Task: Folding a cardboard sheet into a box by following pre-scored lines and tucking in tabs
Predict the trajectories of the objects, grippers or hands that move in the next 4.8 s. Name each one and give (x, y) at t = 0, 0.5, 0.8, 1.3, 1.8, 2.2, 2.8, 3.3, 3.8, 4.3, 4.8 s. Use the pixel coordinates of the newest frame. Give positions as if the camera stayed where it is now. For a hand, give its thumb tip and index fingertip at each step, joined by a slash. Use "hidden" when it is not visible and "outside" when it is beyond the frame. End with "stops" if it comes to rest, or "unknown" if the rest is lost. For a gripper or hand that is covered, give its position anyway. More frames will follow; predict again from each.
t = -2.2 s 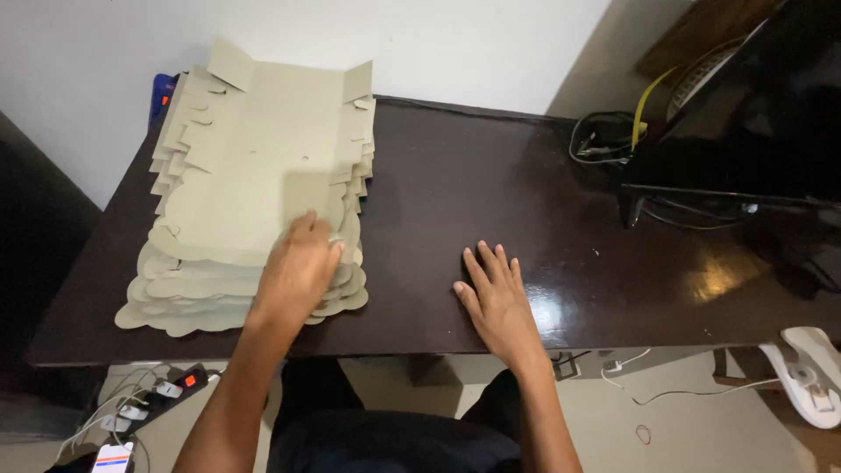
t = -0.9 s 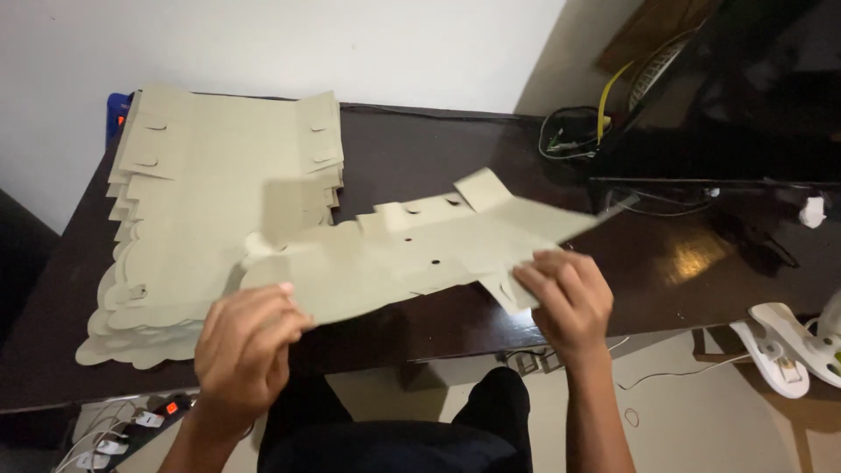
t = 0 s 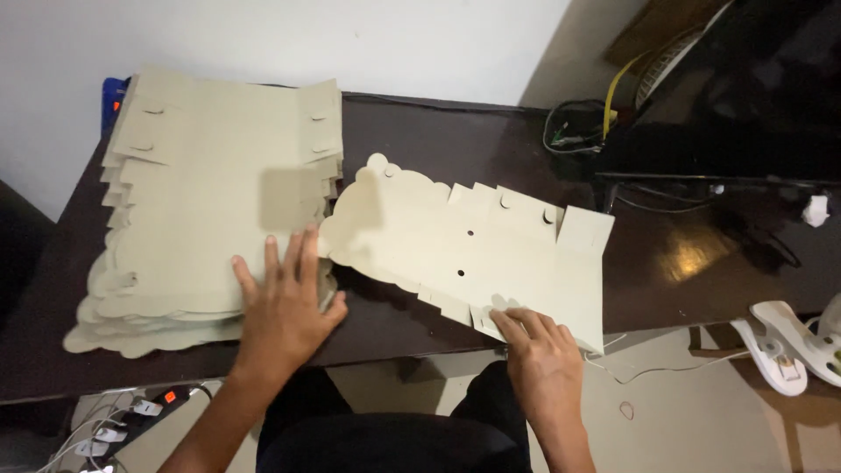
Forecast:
cardboard box sheet with blue and yellow print: (465, 254) (451, 251) (453, 249) (453, 244) (453, 244) (447, 245) (445, 246) (444, 242) stops
stack of flat cardboard sheets: (213, 210) (192, 210) (199, 209) stops
left hand: (347, 295)/(311, 227) (296, 307)/(276, 245) (324, 318)/(275, 237) (456, 343)/(471, 287) (463, 348)/(475, 293) (454, 348)/(464, 295) (483, 335)/(474, 312) (479, 281)/(480, 236) (483, 284)/(478, 242) (483, 286)/(477, 244) (482, 300)/(481, 248)
right hand: (524, 338)/(495, 312) (540, 334)/(498, 301) (520, 329)/(496, 301) (478, 355)/(488, 304) (479, 359)/(493, 296) (506, 351)/(497, 311) (519, 346)/(511, 312) (517, 286)/(511, 265) (512, 298)/(513, 251) (510, 299)/(511, 253) (602, 296)/(573, 277)

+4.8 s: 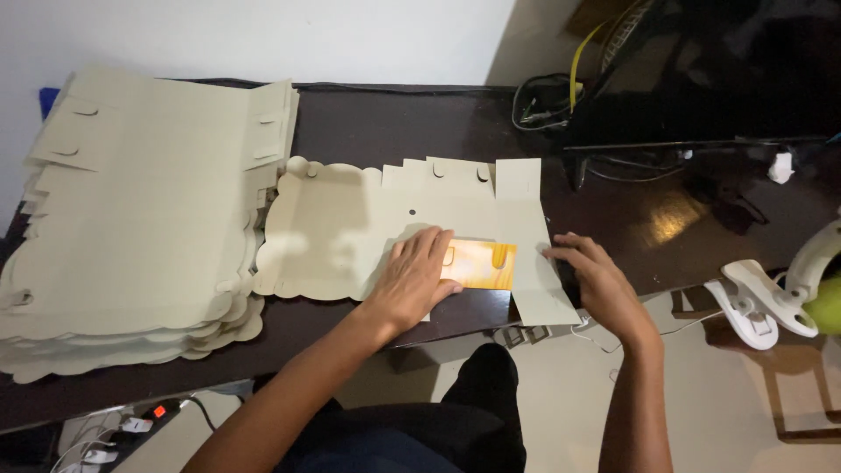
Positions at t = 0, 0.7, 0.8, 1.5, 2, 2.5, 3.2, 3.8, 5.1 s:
cardboard box sheet with blue and yellow print: (409, 231) (413, 235) (414, 236) (418, 243) (441, 258) (428, 240) (423, 232) (430, 214) (427, 207)
left hand: (457, 286)/(451, 234) (451, 287)/(455, 258) (451, 289)/(455, 265) (437, 328)/(454, 322) (439, 354)/(444, 366) (349, 315)/(385, 317) (398, 340)/(390, 303) (364, 275)/(355, 260) (387, 273)/(360, 235)
right hand: (576, 272)/(546, 256) (559, 310)/(535, 288) (562, 315)/(536, 294) (538, 360)/(514, 342) (519, 405)/(512, 387) (473, 366)/(458, 338) (482, 328)/(467, 318) (427, 275)/(428, 255) (503, 263)/(499, 238)

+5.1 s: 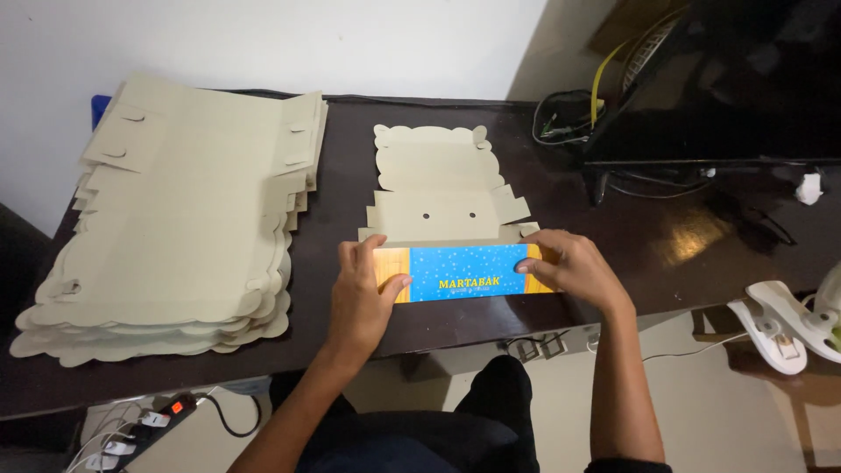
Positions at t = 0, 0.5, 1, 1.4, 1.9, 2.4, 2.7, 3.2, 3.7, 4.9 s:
cardboard box sheet with blue and yellow print: (448, 215) (448, 215) (448, 215) (449, 216) (454, 220) (454, 228) (448, 244) stops
left hand: (407, 278)/(383, 240) (422, 294)/(453, 278) (425, 309)/(457, 295) (426, 308)/(456, 295) (412, 284)/(456, 265) (460, 346)/(479, 314) (472, 348)/(484, 332) (459, 352)/(450, 354) (458, 334)/(444, 338) (455, 331)/(443, 334)
right hand: (521, 273)/(518, 248) (512, 274)/(508, 248) (510, 276)/(505, 251) (510, 276)/(506, 251) (526, 286)/(544, 268) (501, 342)/(501, 338) (480, 371)/(487, 349) (527, 346)/(525, 321) (517, 327)/(497, 316) (496, 338)/(487, 340)

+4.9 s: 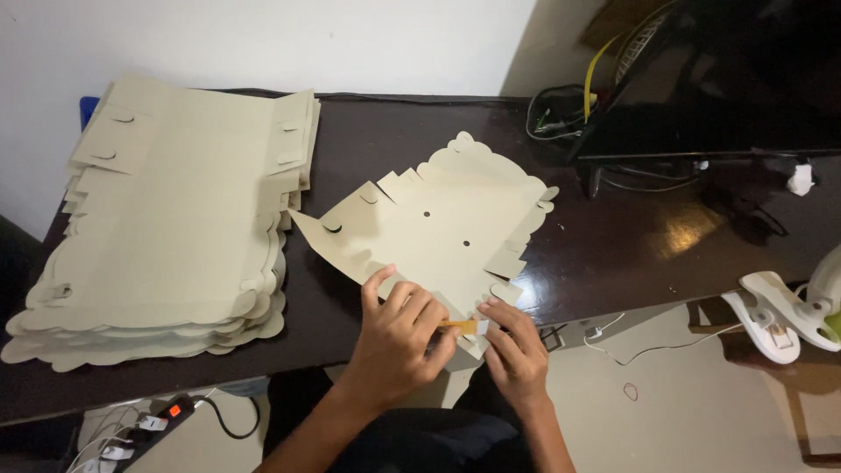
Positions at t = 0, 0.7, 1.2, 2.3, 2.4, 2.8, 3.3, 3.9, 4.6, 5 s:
left hand: (452, 324)/(439, 327) (431, 310)/(416, 320) (448, 310)/(440, 314) (430, 311)/(460, 280) (429, 312)/(461, 282) (429, 319)/(468, 267) (431, 301)/(473, 273) (432, 300)/(472, 270) (435, 300)/(476, 265) (447, 311)/(478, 275)
right hand: (493, 331)/(484, 333) (480, 346)/(482, 340) (460, 342)/(459, 332) (457, 317)/(448, 320) (455, 316)/(449, 320) (455, 313)/(451, 318) (456, 310)/(458, 311) (455, 306)/(455, 304) (456, 300)/(456, 300) (456, 298)/(458, 300)

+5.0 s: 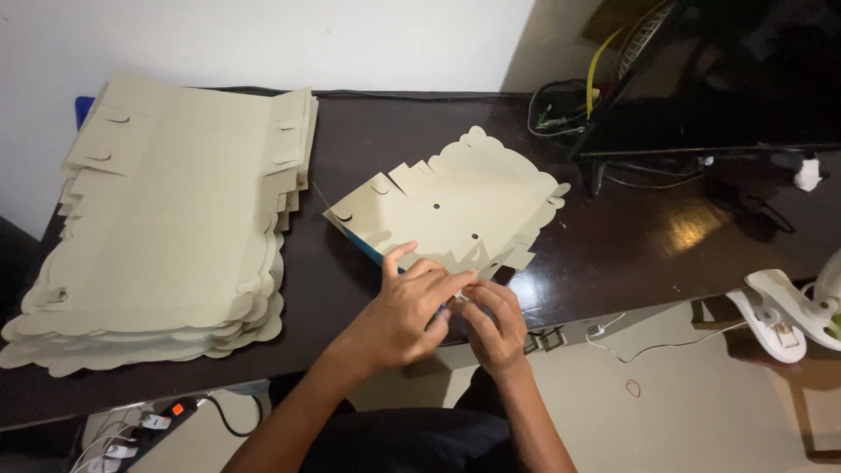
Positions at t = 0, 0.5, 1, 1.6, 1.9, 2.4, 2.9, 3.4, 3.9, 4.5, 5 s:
left hand: (446, 313)/(478, 277) (447, 307)/(462, 270) (447, 309)/(444, 282) (441, 311)/(439, 290) (445, 311)/(446, 288) (447, 308)/(452, 294) (446, 305)/(453, 300) (440, 300)/(443, 293) (444, 294)/(441, 289) (424, 284)/(420, 282) (448, 292)/(459, 263)
right hand: (455, 300)/(457, 302) (463, 287)/(478, 251) (454, 298)/(459, 273) (453, 298)/(459, 278) (452, 302)/(457, 274) (454, 299)/(461, 282) (452, 298)/(464, 285) (454, 290)/(458, 282) (454, 289)/(460, 265) (470, 283)/(485, 255) (538, 255)/(535, 248)

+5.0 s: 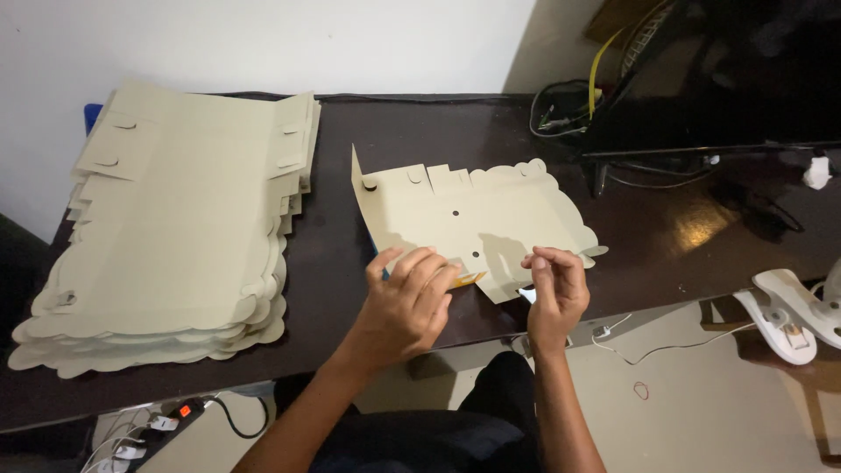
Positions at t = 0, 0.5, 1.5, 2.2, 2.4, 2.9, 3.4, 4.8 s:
cardboard box sheet with blue and yellow print: (469, 231) (466, 227) (479, 235) (470, 212) (469, 213) (451, 227) (444, 230) (441, 224)
left hand: (448, 296)/(459, 267) (461, 275)/(466, 269) (468, 297)/(480, 287) (446, 271)/(454, 258) (447, 273)/(452, 264) (343, 237)/(376, 229) (339, 261)/(361, 258) (492, 227)/(495, 225)
right hand: (539, 258)/(537, 251) (534, 258)/(532, 252) (496, 268)/(496, 268) (464, 276)/(476, 286) (462, 277)/(476, 290) (500, 262)/(494, 276) (542, 265)/(497, 246) (478, 282)/(466, 278)

